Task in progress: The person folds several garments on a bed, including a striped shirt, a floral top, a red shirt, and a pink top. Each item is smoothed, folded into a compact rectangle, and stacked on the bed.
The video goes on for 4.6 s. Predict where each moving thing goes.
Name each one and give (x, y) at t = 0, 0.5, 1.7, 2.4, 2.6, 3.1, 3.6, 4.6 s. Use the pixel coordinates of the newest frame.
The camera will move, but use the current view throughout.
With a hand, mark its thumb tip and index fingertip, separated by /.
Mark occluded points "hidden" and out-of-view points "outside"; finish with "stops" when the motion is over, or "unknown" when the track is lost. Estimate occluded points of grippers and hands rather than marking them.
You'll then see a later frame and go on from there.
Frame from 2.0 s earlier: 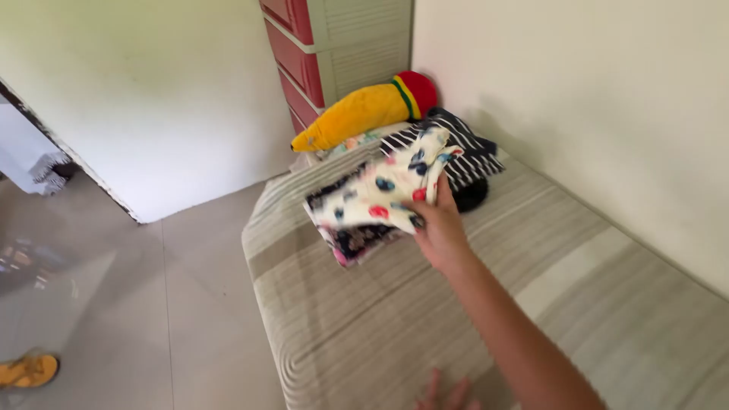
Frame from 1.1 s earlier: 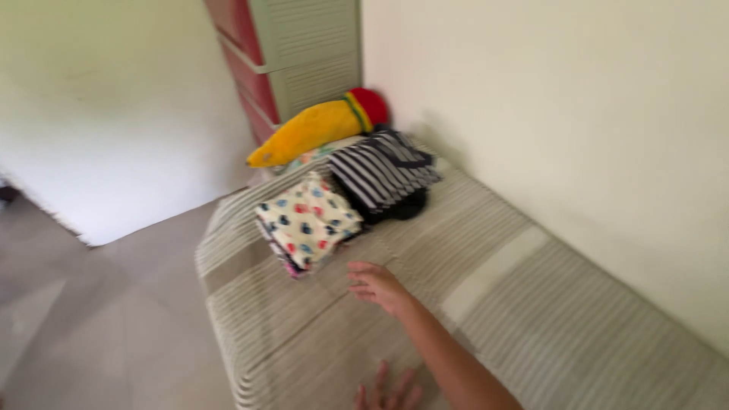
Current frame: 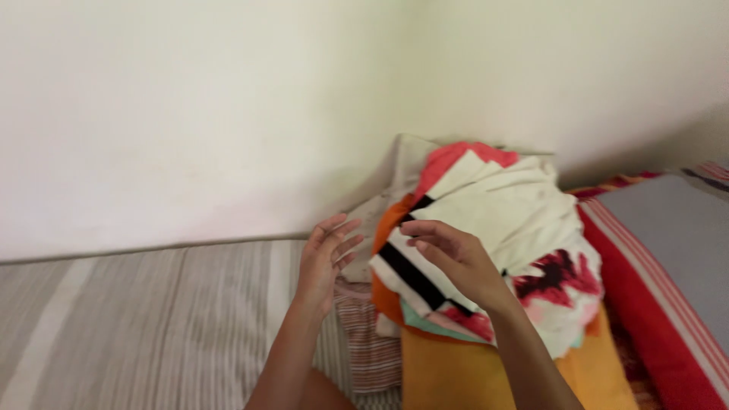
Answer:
white shirt with black stripes: (473, 222) (461, 236) (37, 273) (16, 407) outside outside outside outside
left hand: (336, 231)/(342, 218) (411, 269)/(395, 249) unknown
right hand: (419, 246)/(406, 230) (471, 265)/(472, 237) (122, 90)/(121, 90) outside (136, 403)/(126, 374) (131, 364)/(132, 353) (112, 323)/(94, 321) outside

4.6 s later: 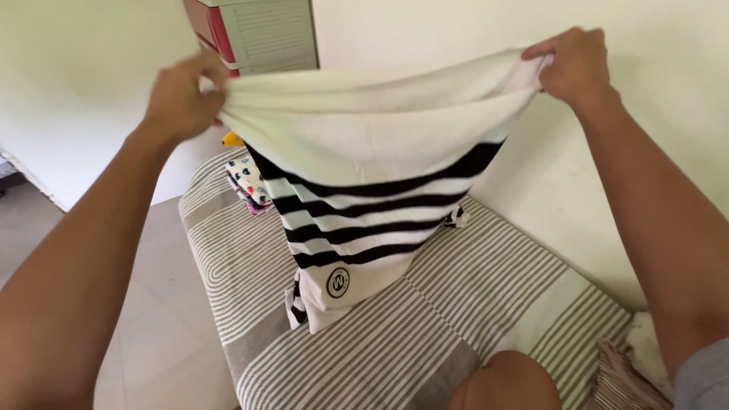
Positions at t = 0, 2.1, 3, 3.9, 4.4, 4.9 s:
white shirt with black stripes: (364, 194) (179, 145) (369, 287) (388, 279) (385, 244) (380, 250)
left hand: (219, 93)/(224, 86) (74, 146)/(60, 120) unknown
right hand: (549, 73)/(525, 59) (395, 2)/(389, 0) (486, 207)/(478, 196) (548, 347)/(520, 329) (522, 248)/(513, 249) (509, 280)/(518, 252)

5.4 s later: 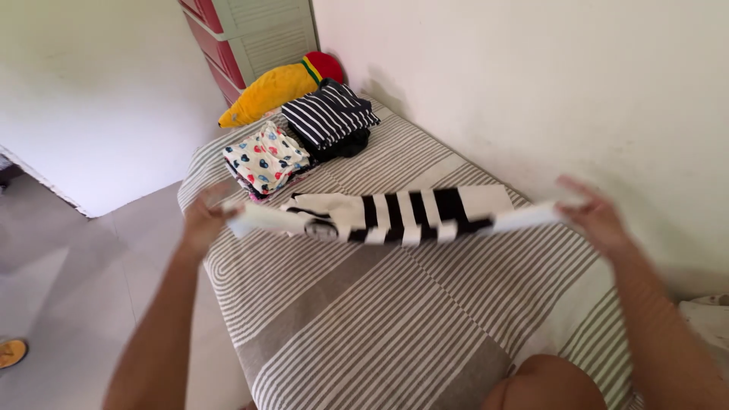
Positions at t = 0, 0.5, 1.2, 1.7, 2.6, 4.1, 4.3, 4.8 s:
white shirt with black stripes: (393, 219) (392, 227) (382, 134) (388, 202) (386, 244) stops
left hand: (239, 210)/(225, 188) (198, 155)/(182, 129) (195, 45)/(176, 26) (221, 214)/(225, 198) (249, 320)/(240, 309) (288, 258)/(279, 252) (296, 267)/(280, 266) (277, 264)/(267, 266)
right hand: (559, 208)/(563, 179) (602, 135)/(612, 100) (590, 54)/(597, 35) (556, 195)/(553, 177) (528, 268)/(523, 240) (521, 247)/(519, 230) (494, 243)/(490, 229) (500, 234)/(499, 227)

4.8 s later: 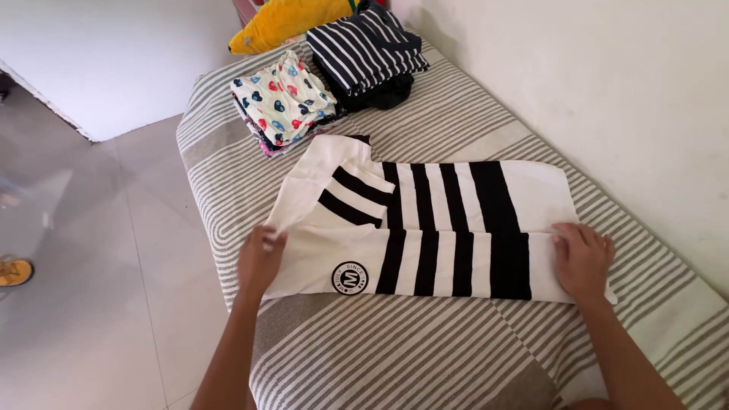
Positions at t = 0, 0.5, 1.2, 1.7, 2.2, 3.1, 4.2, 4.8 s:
left hand: (283, 236)/(272, 235) (258, 266)/(247, 266) (299, 192)/(297, 192) (334, 242)/(327, 224) (294, 252)/(282, 223) (352, 258)/(339, 225) (302, 254)/(285, 227) (303, 242)/(289, 233)
right hand: (555, 238)/(556, 230) (550, 234)/(557, 231) (551, 223)/(559, 223) (540, 222)/(542, 211) (531, 241)/(537, 214) (499, 245)/(511, 216) (358, 168)/(371, 161) (363, 243)/(350, 235)

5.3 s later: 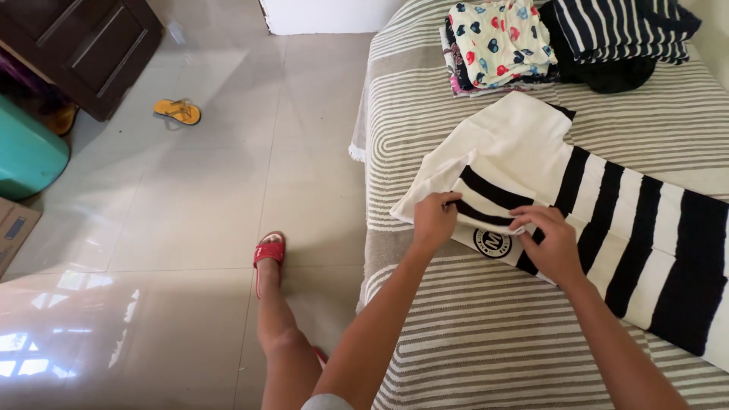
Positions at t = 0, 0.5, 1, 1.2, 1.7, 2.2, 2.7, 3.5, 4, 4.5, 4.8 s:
white shirt with black stripes: (575, 214) (605, 219) (583, 220) (583, 220) (573, 228) (553, 226) (562, 240) (554, 248) (564, 248) (564, 252) (567, 246)
left hand: (455, 208)/(461, 193) (525, 204)/(525, 173) (476, 201)/(463, 164) (471, 203)/(459, 168) (487, 127)/(474, 101) (494, 87)/(477, 84) (419, 143)/(420, 139) (410, 213)/(398, 193) (405, 224)/(396, 218) (415, 201)/(400, 198) (423, 182)/(419, 178)
right hand: (517, 232)/(514, 226) (537, 199)/(549, 174) (566, 220)/(582, 193) (653, 251)/(677, 225) outside outside outside outside outside (512, 215)/(513, 192) (468, 206)/(467, 180)

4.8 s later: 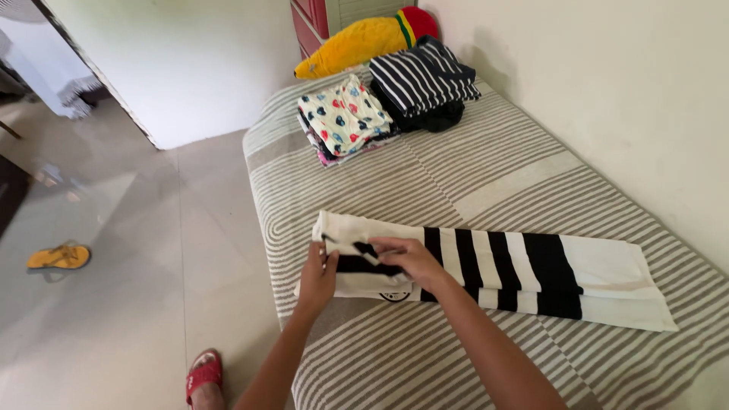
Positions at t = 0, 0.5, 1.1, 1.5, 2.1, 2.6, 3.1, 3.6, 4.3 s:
white shirt with black stripes: (465, 268) (463, 269) (461, 263) (461, 263) (444, 266) (455, 262) (451, 259) (443, 261) (415, 265)
left hand: (335, 252)/(330, 249) (342, 254)/(351, 233) (383, 254)/(375, 228) (397, 259)/(385, 230) (415, 266)/(403, 236) (439, 279)/(442, 275) (437, 277)/(441, 275) (481, 289)/(491, 285) (457, 263)/(463, 256)
right hand: (380, 259)/(373, 237) (386, 260)/(392, 227) (402, 248)/(409, 224) (506, 254)/(520, 229) (590, 271)/(620, 278) (602, 257)/(619, 245) (536, 255)/(539, 230) (580, 269)/(617, 275) (528, 264)/(527, 237)

